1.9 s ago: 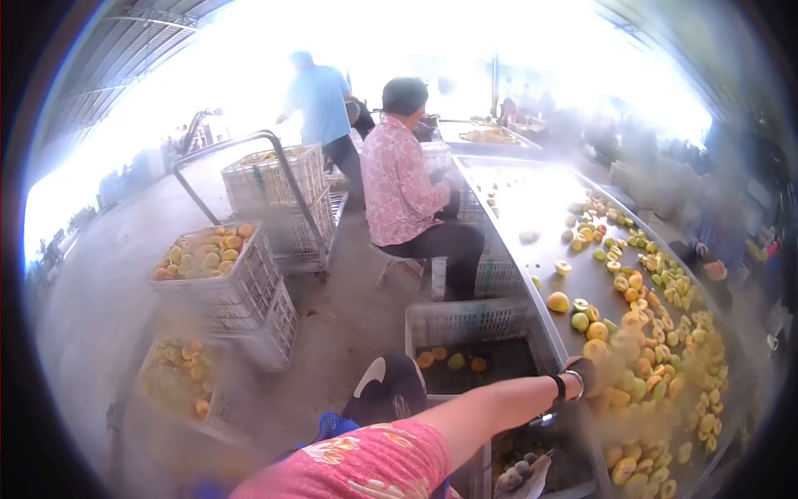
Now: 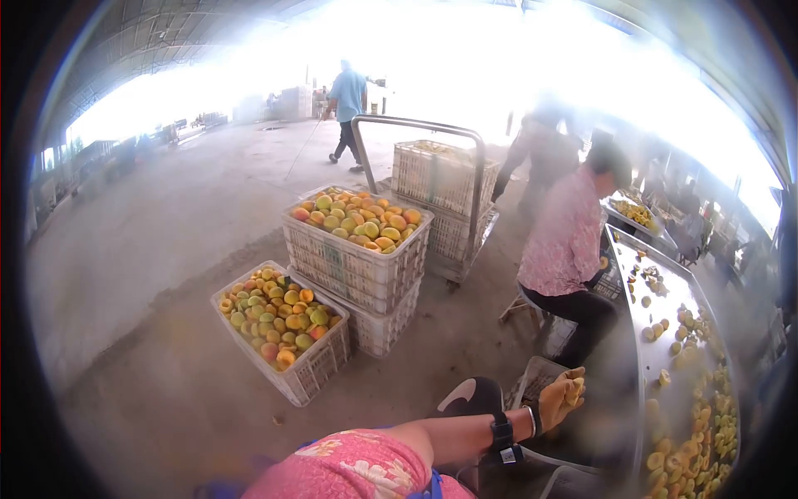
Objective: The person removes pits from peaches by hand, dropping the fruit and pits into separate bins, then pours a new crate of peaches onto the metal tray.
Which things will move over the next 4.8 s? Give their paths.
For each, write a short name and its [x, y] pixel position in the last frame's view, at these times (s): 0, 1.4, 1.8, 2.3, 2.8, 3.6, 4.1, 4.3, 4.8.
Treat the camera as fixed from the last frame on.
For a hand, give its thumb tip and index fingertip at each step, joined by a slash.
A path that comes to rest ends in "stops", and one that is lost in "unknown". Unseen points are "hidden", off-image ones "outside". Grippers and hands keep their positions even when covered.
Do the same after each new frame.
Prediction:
yellow peach half: hidden outside outside outside outside outside [617, 484] hidden hidden

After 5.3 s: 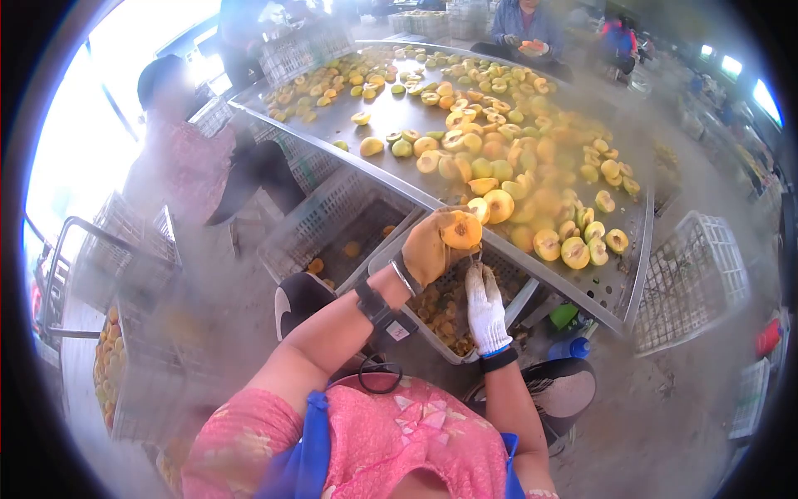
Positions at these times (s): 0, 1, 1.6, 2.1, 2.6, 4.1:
metal loop pitting tool: [476, 259] [453, 283] [479, 277] [485, 267] [478, 267] [463, 275]
yellow peach half: [461, 230] [456, 269] [380, 198] hidden hidden hidden
yellow peach half: [478, 210] [478, 210] [478, 210] [481, 215] [463, 214] [459, 265]
left hand: [456, 223]/[468, 211] [454, 231]/[472, 260] [370, 172]/[387, 177] [491, 221]/[490, 198] [459, 203]/[459, 202] [449, 245]/[470, 245]
right hand: [474, 274]/[471, 263] [450, 288]/[444, 287] [491, 282]/[469, 290] [491, 273]/[472, 281] [480, 274]/[461, 282] [460, 285]/[460, 281]

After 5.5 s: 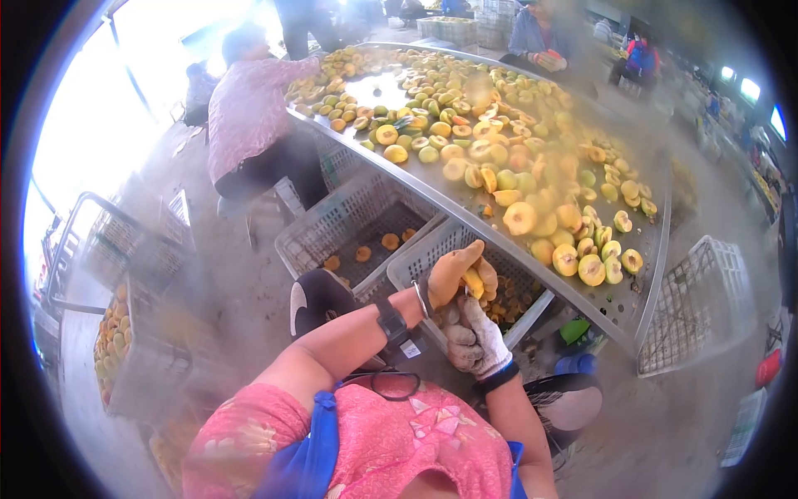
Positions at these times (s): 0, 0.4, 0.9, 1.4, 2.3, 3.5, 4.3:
metal loop pitting tool: [463, 296] [497, 292] [502, 287] [513, 285] [524, 280] [480, 284] [481, 297]
yellow peach half: [473, 283] [404, 213] hidden hidden hidden hidden hidden
yellow peach half: [520, 218] [520, 218] [520, 218] [528, 225] [526, 231] [485, 267] [489, 269]
left hand: [479, 243]/[486, 281] [393, 187]/[412, 193] [505, 225]/[496, 217] [518, 240]/[508, 237] [527, 235]/[520, 214] [472, 239]/[492, 249] [486, 231]/[507, 253]
right hand: [475, 298]/[455, 314] [507, 295]/[487, 298] [509, 289]/[488, 291] [521, 290]/[501, 291] [527, 285]/[503, 288] [474, 297]/[478, 289] [494, 298]/[473, 310]

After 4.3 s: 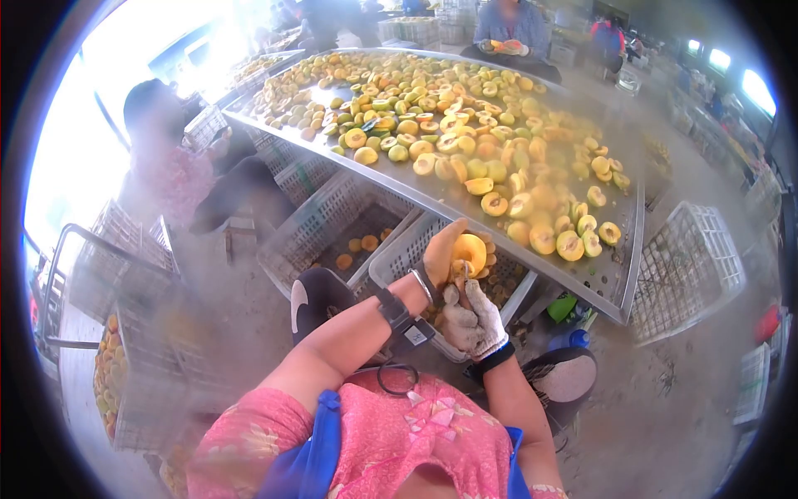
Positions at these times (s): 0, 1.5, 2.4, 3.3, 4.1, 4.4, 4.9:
metal loop pitting tool: [463, 282] [488, 263] [472, 273] [457, 284] [479, 276] [474, 278] [489, 280]
yellow peach half: [494, 203] [469, 223] [466, 261] [466, 269] [359, 197] hidden hidden
yellow peach half: [519, 232] [519, 232] [519, 232] [519, 232] [519, 232] [521, 230] [500, 199]
left hand: [460, 218]/[483, 237] [461, 201]/[472, 205] [461, 230]/[483, 242] [469, 237]/[476, 269] [411, 179]/[411, 168] [528, 241]/[515, 209] [507, 214]/[509, 192]
right hand: [475, 281]/[455, 295] [486, 276]/[480, 274] [466, 283]/[466, 277] [460, 285]/[449, 296] [484, 278]/[467, 287] [480, 280]/[466, 291] [495, 278]/[479, 289]

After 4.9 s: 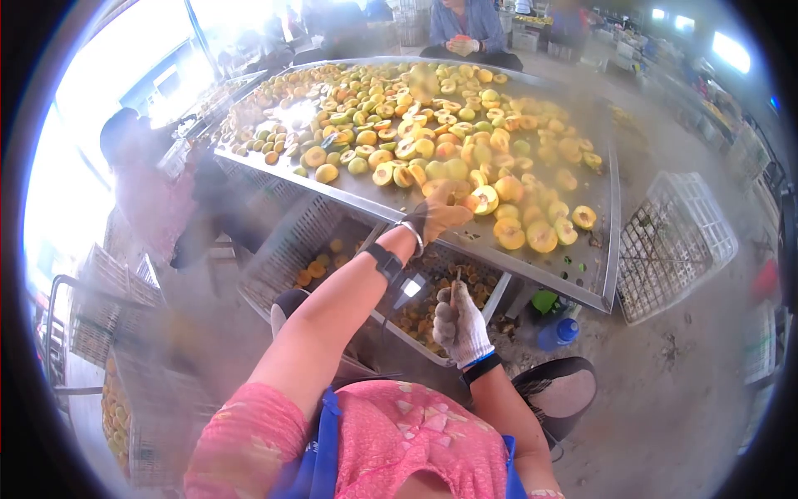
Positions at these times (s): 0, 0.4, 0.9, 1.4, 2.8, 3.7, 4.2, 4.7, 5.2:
metal loop pitting tool: [455, 286] [444, 271] [437, 280] [427, 294] [450, 277] [446, 276] [431, 279] [423, 295] [413, 297]
yellow peach half: [459, 200] [426, 247] [427, 270] [432, 277] hidden hidden hidden hidden hidden
yellow peach half: [435, 188] [435, 188] [435, 188] [435, 188] [443, 202] [430, 267] [430, 266] [429, 278] [424, 280]
left hand: [467, 214]/[467, 191] [428, 249]/[433, 227] [419, 247]/[439, 249] [423, 239]/[444, 273] [448, 206]/[443, 188] [434, 260]/[439, 244] [418, 241]/[436, 246] [425, 243]/[443, 265] [417, 242]/[438, 269]
right hand: [462, 283]/[446, 296] [444, 286]/[440, 284] [434, 291]/[438, 286] [430, 300]/[420, 305] [456, 281]/[440, 295] [438, 290]/[444, 279] [428, 292]/[427, 289] [422, 303]/[417, 312] [422, 299]/[408, 318]

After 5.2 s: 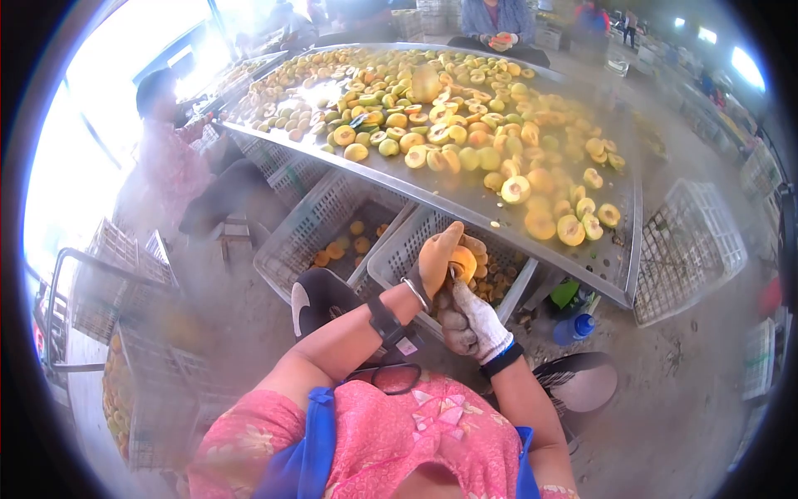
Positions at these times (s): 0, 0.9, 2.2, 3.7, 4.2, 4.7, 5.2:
metal loop pitting tool: [451, 279] [479, 271] [475, 268] [462, 279] [451, 284] [456, 285] [479, 272]
yellow peach half: [516, 190] [516, 190] [454, 241] [466, 264] [460, 268] [443, 250] hidden
left hand: [460, 224]/[478, 253] [464, 179]/[463, 163] [439, 219]/[460, 223] [465, 231]/[481, 249] [464, 237]/[476, 260] [437, 216]/[456, 233] [483, 199]/[479, 174]
right hand: [461, 282]/[445, 300] [483, 269]/[468, 281] [475, 276]/[467, 277] [467, 282]/[458, 298] [463, 285]/[450, 304] [472, 284]/[455, 302] [486, 270]/[470, 282]

